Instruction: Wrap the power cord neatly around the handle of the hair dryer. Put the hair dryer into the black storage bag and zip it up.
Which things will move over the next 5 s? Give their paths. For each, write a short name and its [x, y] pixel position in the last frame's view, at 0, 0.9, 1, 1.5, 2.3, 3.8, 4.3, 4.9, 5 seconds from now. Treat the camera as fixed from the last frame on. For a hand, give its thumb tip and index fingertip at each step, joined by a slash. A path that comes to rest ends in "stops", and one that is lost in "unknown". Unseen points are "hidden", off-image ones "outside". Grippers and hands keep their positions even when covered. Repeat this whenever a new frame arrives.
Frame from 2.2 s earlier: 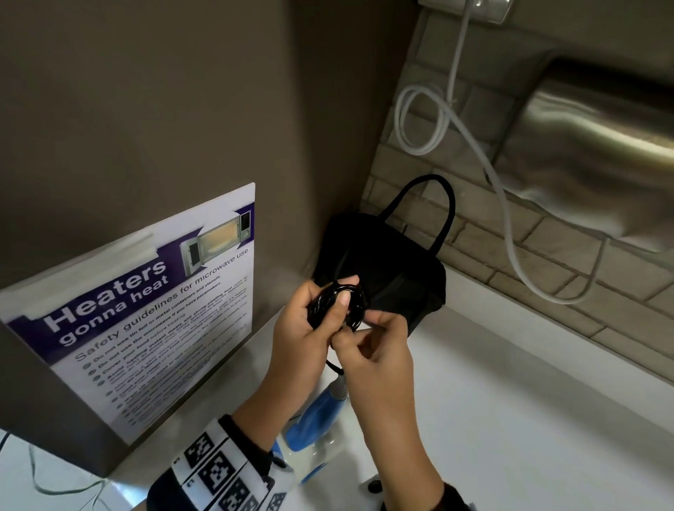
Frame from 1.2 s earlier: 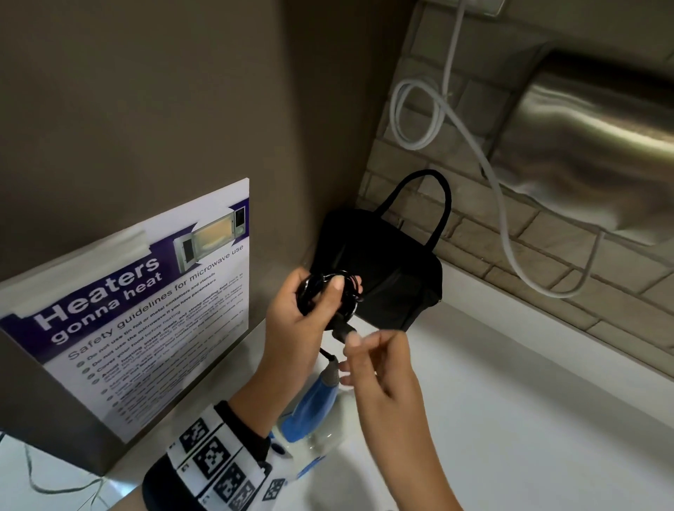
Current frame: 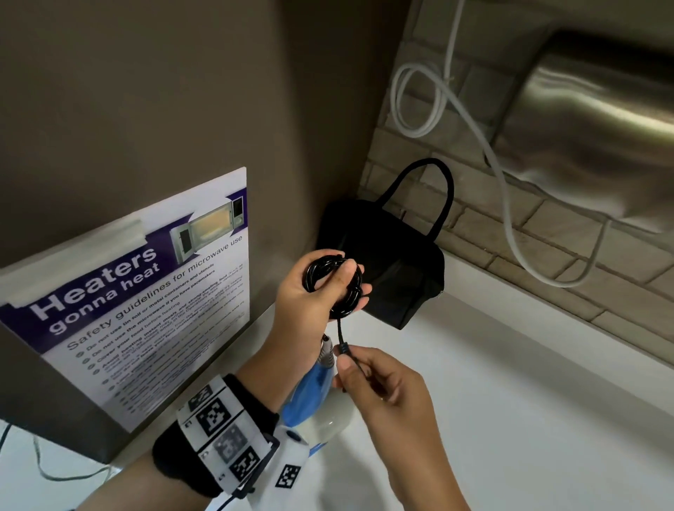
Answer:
white and blue hair dryer: [318, 411] [313, 411] [319, 409] [363, 482] outside outside stops
coiled black power cord: [333, 286] [371, 303] [378, 309] [420, 398] [423, 434] [429, 432] stops
black zippered storage bag: [383, 259] [383, 259] [383, 259] [383, 259] [383, 259] [347, 309] [318, 362] stops
left hand: [348, 264]/[344, 255] [333, 374]/[331, 320] [326, 409]/[323, 362] [374, 421]/[372, 401] [382, 450]/[375, 430] [342, 304]/[355, 299] [357, 372]/[355, 364] [304, 324]/[306, 308] [302, 324]/[303, 312]
right hand: [339, 361]/[327, 358] [386, 311]/[378, 318] [389, 320]/[384, 330] [425, 403]/[417, 424] [424, 440]/[436, 485] [414, 324]/[413, 323] [393, 307]/[381, 311] [400, 300]/[383, 291] [382, 300]/[363, 288]

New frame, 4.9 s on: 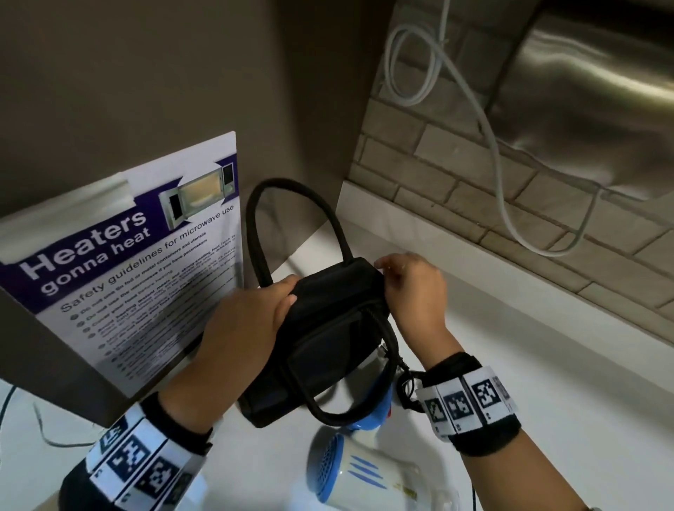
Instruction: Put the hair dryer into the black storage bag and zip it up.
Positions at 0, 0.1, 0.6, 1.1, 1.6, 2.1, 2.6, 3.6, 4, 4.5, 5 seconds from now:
white and blue hair dryer: [369, 469] [369, 469] [369, 469] [369, 469] [369, 469] [369, 469] [385, 484] [428, 349] [415, 263] [339, 291] [304, 357]
coiled black power cord: [411, 390] [411, 390] [411, 390] [411, 390] [411, 390] [417, 391] [420, 383] hidden hidden [411, 227] [363, 273]
black zippered storage bag: [316, 335] [313, 332] [309, 332] [319, 307] [319, 306] [322, 314] [322, 314] [322, 314] [301, 335] [301, 334] [314, 347]
left hand: [297, 292]/[299, 277] [296, 292]/[297, 282] [283, 274]/[298, 266] [292, 264]/[307, 257] [297, 264]/[309, 263] [318, 349]/[328, 337] [332, 510]/[389, 454] [406, 379]/[427, 309] [346, 258]/[350, 244] [293, 274]/[293, 274] [307, 284]/[305, 292]
right hand: [393, 271]/[375, 262] [374, 269]/[355, 258] [306, 303]/[298, 301] [262, 377]/[261, 392] [258, 392]/[246, 402] [423, 384]/[411, 363] [418, 394]/[402, 368] [409, 380]/[408, 349] [408, 325]/[413, 292] [390, 256]/[381, 238] [350, 346]/[321, 333]

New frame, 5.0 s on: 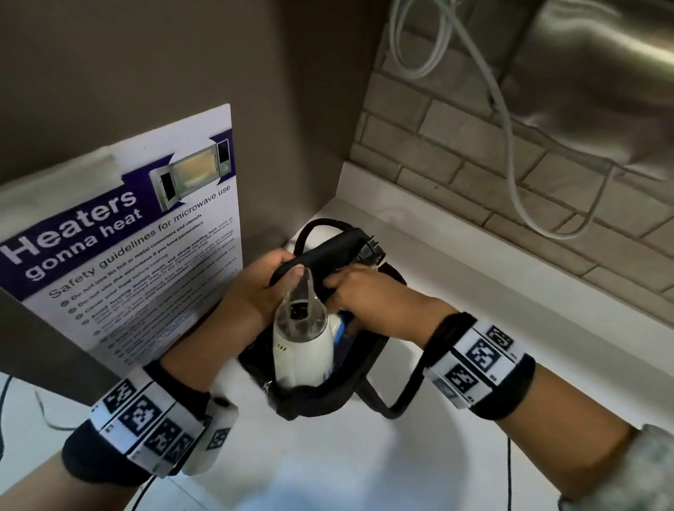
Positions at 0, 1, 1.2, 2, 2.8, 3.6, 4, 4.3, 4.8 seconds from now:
white and blue hair dryer: [305, 342] [306, 342] [306, 342] [298, 339] [293, 329] [302, 328] hidden hidden hidden
black zippered storage bag: [316, 332] [325, 332] [328, 331] [316, 331] [317, 321] [327, 317] [348, 308] stops
left hand: [308, 268]/[306, 276] [289, 313]/[288, 286] [289, 309]/[286, 289] [290, 290]/[271, 291] [291, 363]/[267, 388] [276, 357]/[279, 369] [280, 344]/[279, 361] [285, 353]/[279, 337] [298, 347]/[289, 329]
right hand: [353, 331]/[322, 318] [328, 350]/[313, 309] [330, 349]/[329, 335] [340, 320]/[342, 321] [345, 293]/[342, 298] [334, 308]/[337, 316] [296, 344]/[295, 348] [287, 329]/[282, 324] [310, 335]/[298, 333]

